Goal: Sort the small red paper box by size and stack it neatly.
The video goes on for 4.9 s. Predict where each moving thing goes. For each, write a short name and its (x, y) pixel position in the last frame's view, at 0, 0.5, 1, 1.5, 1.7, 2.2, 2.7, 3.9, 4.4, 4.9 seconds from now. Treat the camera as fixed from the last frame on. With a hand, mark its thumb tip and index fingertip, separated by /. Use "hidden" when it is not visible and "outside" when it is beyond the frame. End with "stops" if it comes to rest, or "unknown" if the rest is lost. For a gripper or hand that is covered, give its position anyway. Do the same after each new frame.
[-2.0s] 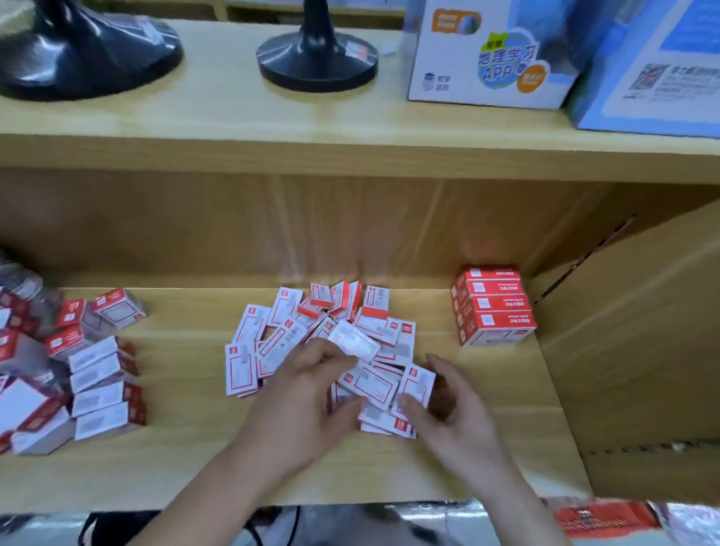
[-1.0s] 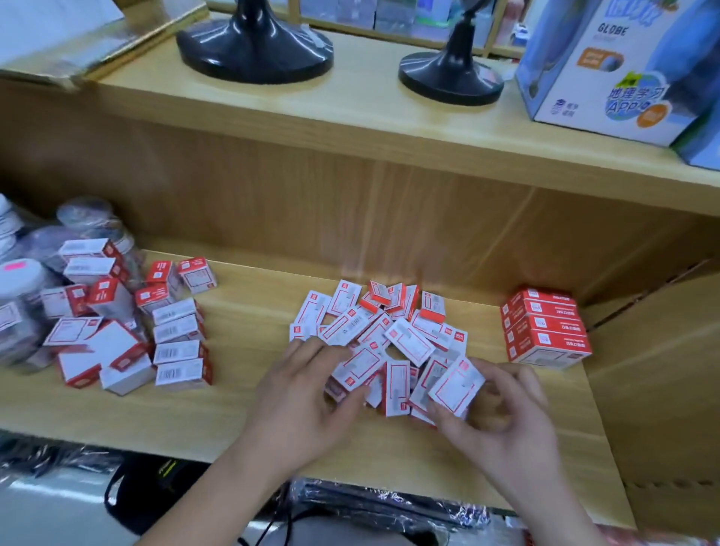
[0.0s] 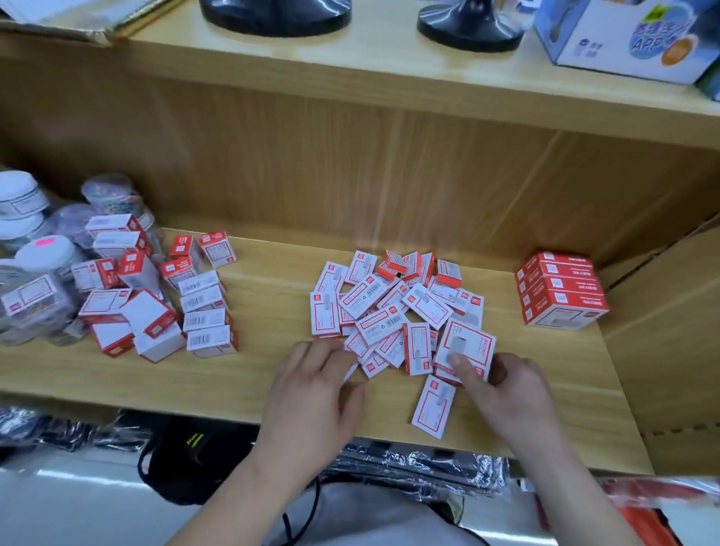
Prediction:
medium red and white staple box: (466, 350) (521, 345) (543, 360) (541, 355) (544, 357) (548, 353) (553, 348) (507, 252) stops
medium red and white staple box: hidden (463, 353) (477, 358) (476, 364) (484, 373) (524, 359) (539, 364) (504, 265) stops
small red and white staple box: (349, 370) (318, 369) stops
left hand: (360, 390)/(357, 362) (414, 358)/(414, 342) (473, 376)/(480, 332) (468, 384)/(494, 336) (466, 392)/(502, 345) (503, 352)/(524, 340) (525, 351)/(537, 317) (492, 265)/(471, 258) (473, 274)/(466, 262) (420, 291)/(413, 281)
right hand: (453, 354)/(472, 373) (525, 354)/(536, 339) (553, 378)/(559, 351) (553, 376)/(558, 351) (553, 382)/(559, 356) (558, 387)/(566, 346) (548, 381)/(562, 349) (525, 333)/(521, 332) (517, 340)/(515, 325) (454, 339)/(470, 308)

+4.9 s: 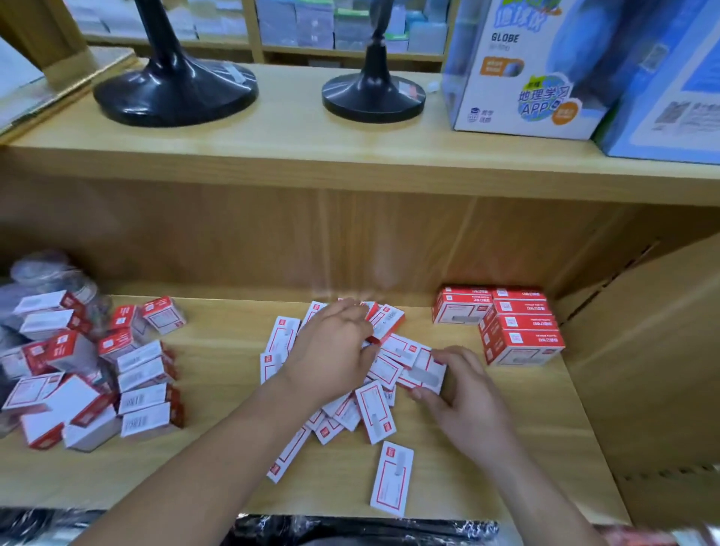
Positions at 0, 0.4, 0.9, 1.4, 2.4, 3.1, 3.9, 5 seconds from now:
small red and white staple box: (391, 478) (391, 478) (391, 478) (391, 478) (391, 478) (391, 478) (390, 476) (357, 448)
medium red and white staple box: (424, 371) (466, 391) (437, 381) (435, 382) (440, 374) (466, 318) stops
small red and white staple box: (288, 453) (288, 453) (288, 453) (288, 453) (288, 453) (288, 443) (288, 433) (285, 427)
small red and white staple box: (375, 411) (375, 411) (375, 411) (375, 411) (375, 411) (375, 411) (375, 411) (382, 428)
left hand: (374, 345)/(370, 332) (374, 355)/(380, 341) (320, 412)/(309, 386) (338, 434)/(321, 389) (394, 395)/(398, 359) (455, 319)/(437, 315) (310, 421)/(303, 395) (317, 480)/(275, 407)
right hand: (414, 392)/(430, 356) (451, 421)/(476, 381) (442, 399)/(450, 381) (440, 402)/(455, 377) (455, 388)/(458, 384) (499, 383)/(496, 369) (369, 488)/(399, 390) (340, 473)/(383, 416)

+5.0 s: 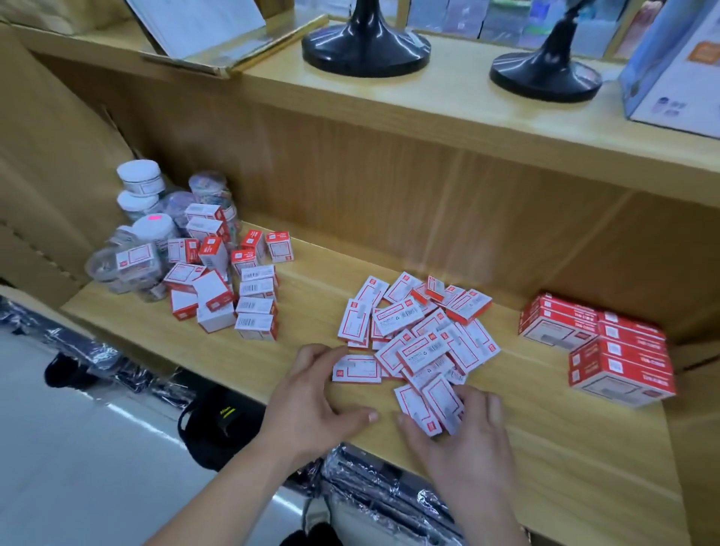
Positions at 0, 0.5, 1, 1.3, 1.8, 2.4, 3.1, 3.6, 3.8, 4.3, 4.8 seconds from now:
small red and white staple box: (416, 410) (438, 433) stops
small red and white staple box: hidden hidden hidden hidden hidden hidden (423, 323) (452, 328) (461, 352) (480, 374) (478, 371)
small red and white staple box: hidden hidden hidden hidden hidden hidden (438, 324) (471, 332) (477, 356) (497, 367) (505, 373)
small red and white staple box: hidden hidden hidden hidden hidden hidden (485, 312) (485, 312) (485, 312) (485, 312) (485, 341)
left hand: (377, 420)/(355, 348) (349, 389)/(345, 344) (409, 358)/(411, 309) (385, 323)/(389, 302) (408, 319)/(410, 292) (398, 379)/(395, 342) (353, 341)/(343, 310) (382, 315)/(379, 289) (400, 317)/(402, 294) (464, 324)/(487, 294) (445, 325)/(465, 322)
right hand: (396, 423)/(448, 392) (406, 416)/(440, 386) (434, 345)/(459, 318) (468, 346)/(475, 331) (492, 355)/(503, 352) (446, 337)/(451, 328) (406, 331)/(435, 301) (428, 358)/(456, 306) (440, 378)/(464, 324) (491, 368)/(500, 346) (485, 363)/(499, 336)

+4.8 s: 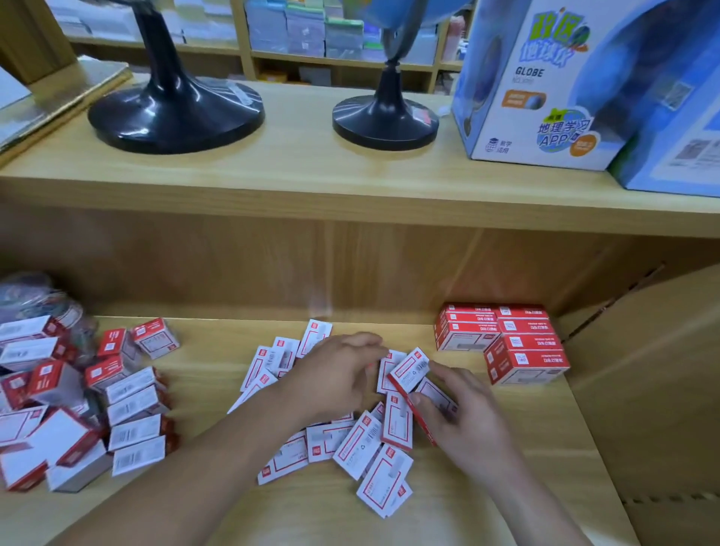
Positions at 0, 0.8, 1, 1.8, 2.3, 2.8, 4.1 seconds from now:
small red and white staple box: (412, 408) (431, 437) stops
small red and white staple box: (436, 400) (455, 437) stops
small red and white staple box: (409, 370) (430, 392) (439, 370) (401, 366) (453, 360) (471, 368) (409, 354)
small red and white staple box: hidden hidden (396, 381) (396, 381) (407, 367) (405, 365) (409, 344)
left hand: (368, 371)/(386, 358) (413, 390)/(435, 374) (403, 363)/(403, 337) (370, 371)/(386, 353) (397, 373)/(413, 377) (416, 385)/(397, 363) (398, 350)/(392, 341)
right hand: (416, 398)/(421, 364) (450, 397)/(450, 390) (446, 388)/(461, 385) (431, 377)/(420, 369) (465, 370)/(467, 337) (482, 363)/(474, 340) (433, 375)/(434, 361)

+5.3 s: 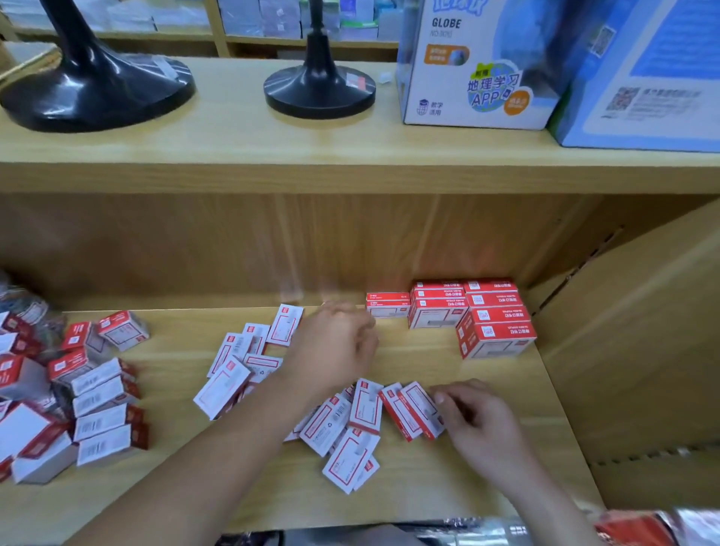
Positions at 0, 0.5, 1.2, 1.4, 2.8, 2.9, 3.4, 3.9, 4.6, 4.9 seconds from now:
small red and white staple box: (399, 411) (404, 410) (372, 373) (371, 375) (366, 352) (368, 353) (386, 364) (395, 368) (400, 372) (392, 348)
small red and white staple box: (423, 409) (442, 405) (429, 381) (423, 382) (411, 361) (424, 358) (419, 346) (412, 357) (404, 357) (392, 338)
left hand: (380, 337)/(365, 338) (404, 418)/(395, 395) (364, 373)/(362, 352) (362, 372)/(356, 345) (362, 333)/(370, 319) (361, 338)/(371, 321) (366, 359)/(396, 336) (365, 359)/(377, 353) (392, 367)/(396, 339) (384, 348)/(382, 331)
right hand: (436, 400)/(426, 407) (436, 435)/(443, 409) (435, 387)/(436, 373) (433, 376)/(427, 364) (420, 368)/(416, 342) (433, 364)/(425, 339) (422, 347)/(417, 335) (430, 376)/(422, 354) (416, 383)/(417, 365) (410, 361)/(412, 343)

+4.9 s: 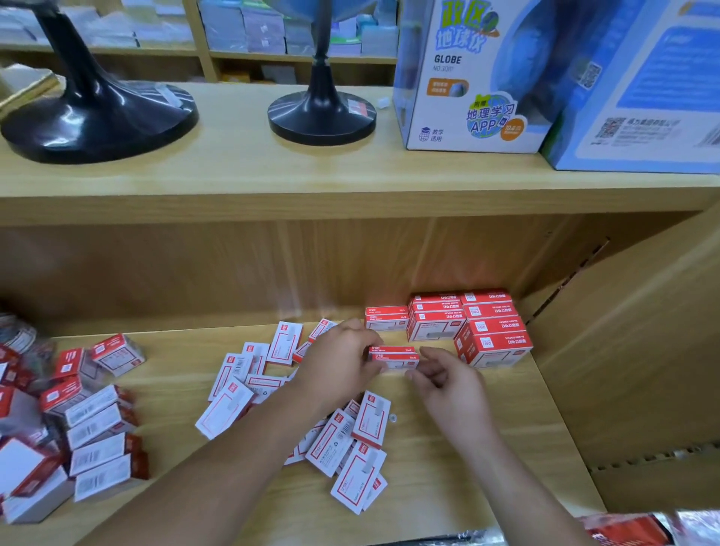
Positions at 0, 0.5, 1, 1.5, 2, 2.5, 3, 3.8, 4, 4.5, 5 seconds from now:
small red and white staple box: (358, 476) (358, 476) (358, 476) (358, 476) (358, 476) (362, 464) (414, 449) (427, 419) (406, 394) (393, 346) (391, 347)
small red and white staple box: (393, 361) (388, 338) stops
small red and white staple box: (393, 351) (388, 327) stops
small red and white staple box: (371, 418) (371, 418) (371, 418) (372, 412) (398, 399) (405, 378) (412, 405) (417, 400) (398, 377) (388, 339) (390, 338)
left hand: (385, 362)/(383, 345) (378, 341)/(360, 329) (377, 333)/(359, 329) (387, 437)/(348, 419) (379, 411)/(374, 406) (375, 480)/(343, 450) (395, 462)/(412, 440) (418, 424)/(414, 407) (397, 405)/(391, 386) (383, 350)/(372, 337) (375, 352)/(358, 358)
right hand: (410, 374)/(412, 355) (399, 349)/(410, 357) (407, 345)/(415, 355) (400, 407)/(393, 399) (401, 418)/(396, 402) (409, 398)/(413, 389) (435, 426)/(430, 413) (442, 432)/(441, 412) (429, 404)/(431, 381) (409, 352)/(407, 353) (404, 353)/(407, 362)

